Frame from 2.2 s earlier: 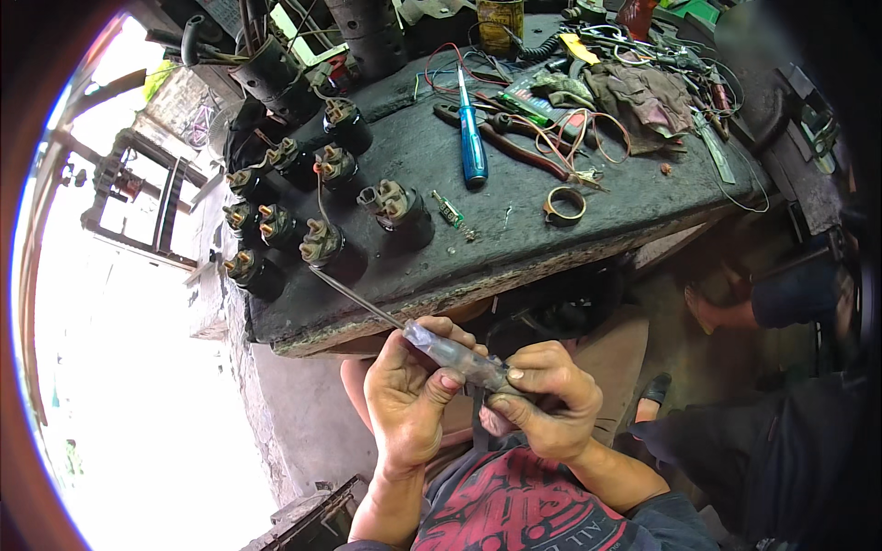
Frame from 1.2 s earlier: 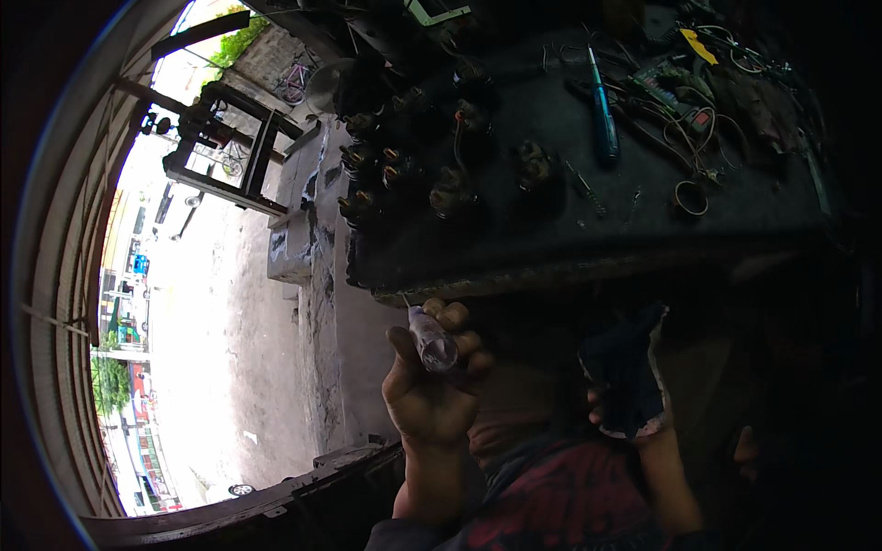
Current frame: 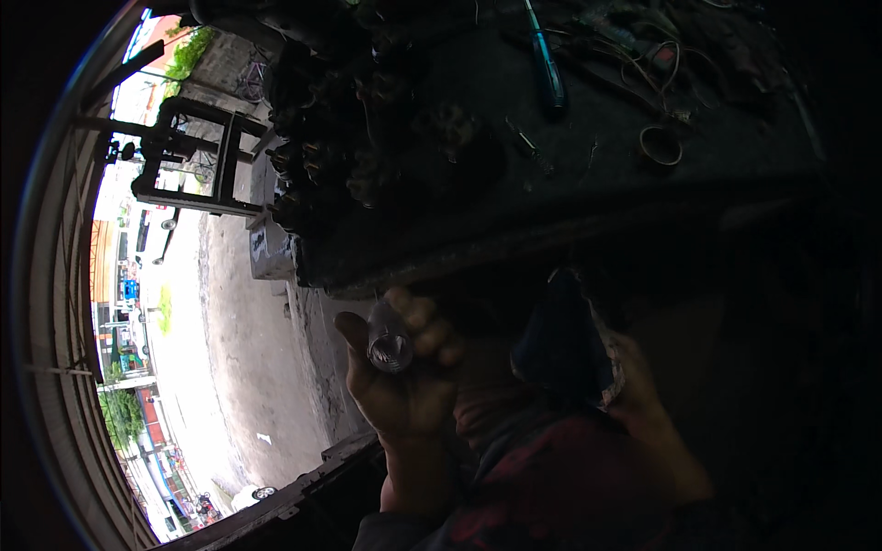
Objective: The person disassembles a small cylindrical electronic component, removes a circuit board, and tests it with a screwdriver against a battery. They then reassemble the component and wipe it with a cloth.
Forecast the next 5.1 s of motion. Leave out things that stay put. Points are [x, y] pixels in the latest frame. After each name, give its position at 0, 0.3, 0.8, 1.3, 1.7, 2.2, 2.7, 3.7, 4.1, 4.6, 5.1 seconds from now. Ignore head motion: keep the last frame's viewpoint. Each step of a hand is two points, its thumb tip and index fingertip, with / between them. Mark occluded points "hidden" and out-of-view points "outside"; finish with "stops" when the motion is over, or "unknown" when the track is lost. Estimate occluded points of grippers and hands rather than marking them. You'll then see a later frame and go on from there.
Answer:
clear-handled test light probe: [389, 340] [397, 342] [409, 342] [420, 330] [440, 350] [453, 338] [466, 322] [429, 335] [393, 384] [428, 351] [480, 347]
dirty beige cloth: [566, 344] [586, 342] outside [574, 297] [548, 335] [554, 320] [564, 316] [660, 30] stops
small green circuit board with springs: [526, 143] [526, 143] [526, 143] [526, 143] [526, 143] [526, 143] [526, 143] [526, 143] [537, 144] [548, 394] [550, 344]
left hand: [328, 323]/[385, 304] [330, 327]/[393, 304] [352, 336]/[406, 306] [398, 350]/[398, 302] [475, 373]/[436, 316] [484, 361]/[467, 311] [493, 342]/[458, 280] [385, 336]/[408, 300] [332, 364]/[367, 332] [376, 358]/[400, 319] [452, 370]/[439, 325]
right hand: [603, 343]/[577, 333] [625, 352]/[615, 325] unknown

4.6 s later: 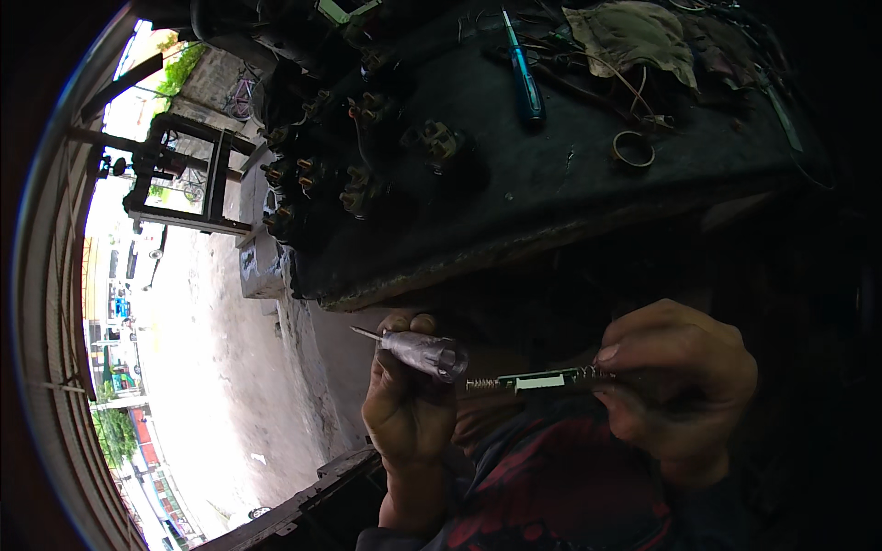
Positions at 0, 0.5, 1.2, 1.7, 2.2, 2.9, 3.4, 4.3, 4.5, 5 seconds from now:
clear-handled test light probe: [420, 353] [470, 345] [477, 348] [484, 352] [486, 355] [449, 352] [454, 347] [531, 197] [544, 197] [554, 208]
small green circuit board with springs: [537, 382] [532, 339] [511, 341] [513, 348] [512, 351] hidden hidden hidden hidden hidden
black end cap with wire lead and clip: hidden hidden hidden hidden hidden hidden hidden [644, 181] [646, 189] [650, 200]
left hand: [370, 360]/[392, 323] [445, 368]/[431, 326] [473, 364]/[446, 329] [476, 368]/[450, 335] [475, 367]/[450, 338] [409, 361]/[419, 329] [413, 354]/[425, 330] [486, 224]/[462, 181] [505, 219]/[475, 177] [529, 237]/[488, 188]
right hand: [592, 385]/[610, 350] [566, 351]/[567, 320] [556, 354]/[556, 320] [563, 358]/[563, 320] [562, 367]/[561, 331] [646, 143]/[643, 111] [587, 60]/[583, 56] [652, 218]/[656, 141] [652, 223]/[656, 148] [643, 237]/[645, 160]

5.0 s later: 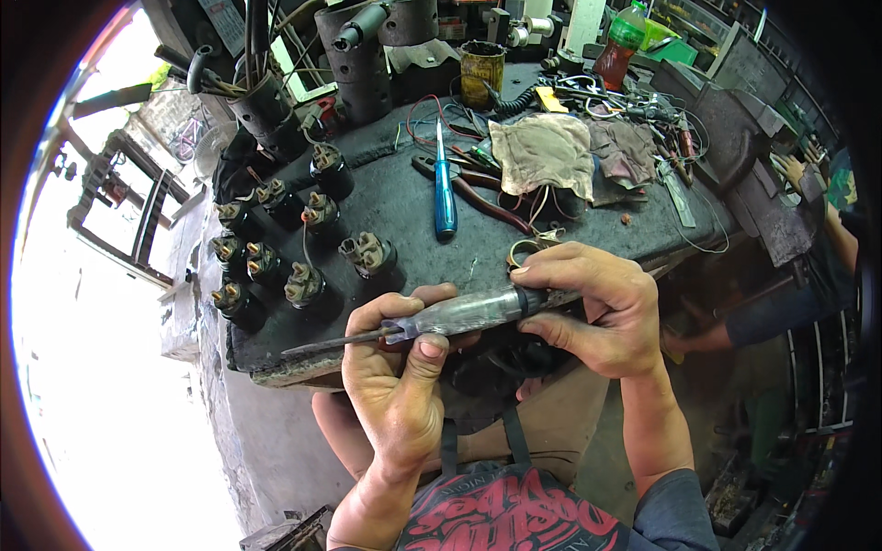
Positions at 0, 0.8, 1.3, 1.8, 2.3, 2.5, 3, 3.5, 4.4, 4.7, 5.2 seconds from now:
clear-handled test light probe: [455, 315] [446, 330] [442, 334] [439, 338] [436, 342] [435, 346] [429, 345] [429, 346] [440, 352] [430, 339] [433, 334]
black end cap with wire lead and clip: [535, 299] [529, 322] [524, 327] [519, 333] [519, 335] [519, 337] [511, 340] [512, 341] [516, 343] [508, 330] [511, 324]
left hand: [436, 337]/[408, 299] [427, 344]/[402, 308] [425, 355]/[398, 313] unknown
right hand: [524, 331]/[525, 277] [519, 349]/[517, 298] [516, 353]/[512, 302] [513, 355]/[508, 313] [511, 361]/[507, 310] [508, 367]/[505, 314] [502, 363]/[498, 315] [505, 364]/[498, 317] [497, 354]/[505, 330] [497, 348]/[500, 307] [501, 338]/[506, 306]

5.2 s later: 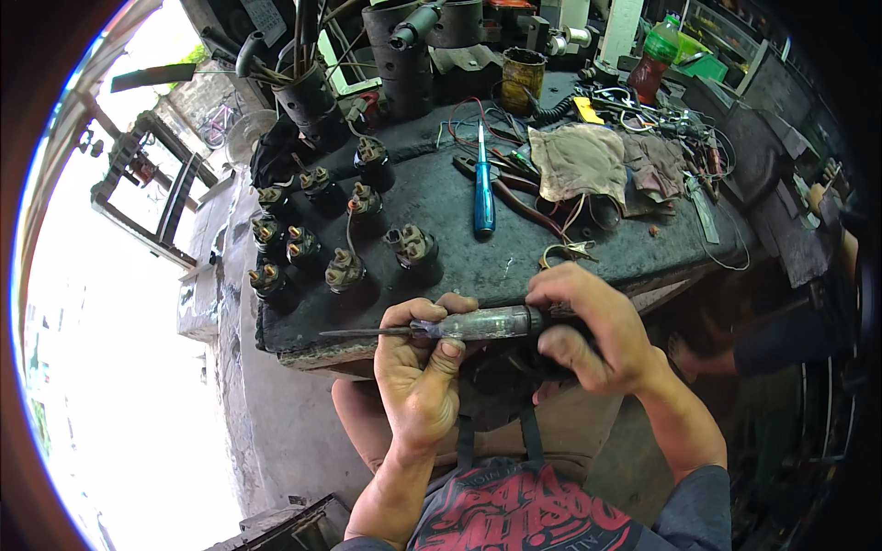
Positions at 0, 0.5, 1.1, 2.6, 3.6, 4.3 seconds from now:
clear-handled test light probe: [471, 325] [482, 331] [486, 337] [502, 254] [389, 281] hidden
black end cap with wire lead and clip: [546, 320] [551, 331] [562, 338] [581, 267] hidden hidden
left hand: [461, 338]/[435, 309] [469, 343]/[449, 312] [468, 350]/[444, 317] [520, 266]/[500, 217] [388, 265]/[452, 261] unknown
right hand: [536, 332]/[542, 303] [535, 342]/[547, 326] [541, 359]/[551, 317] [597, 316]/[604, 265] unknown

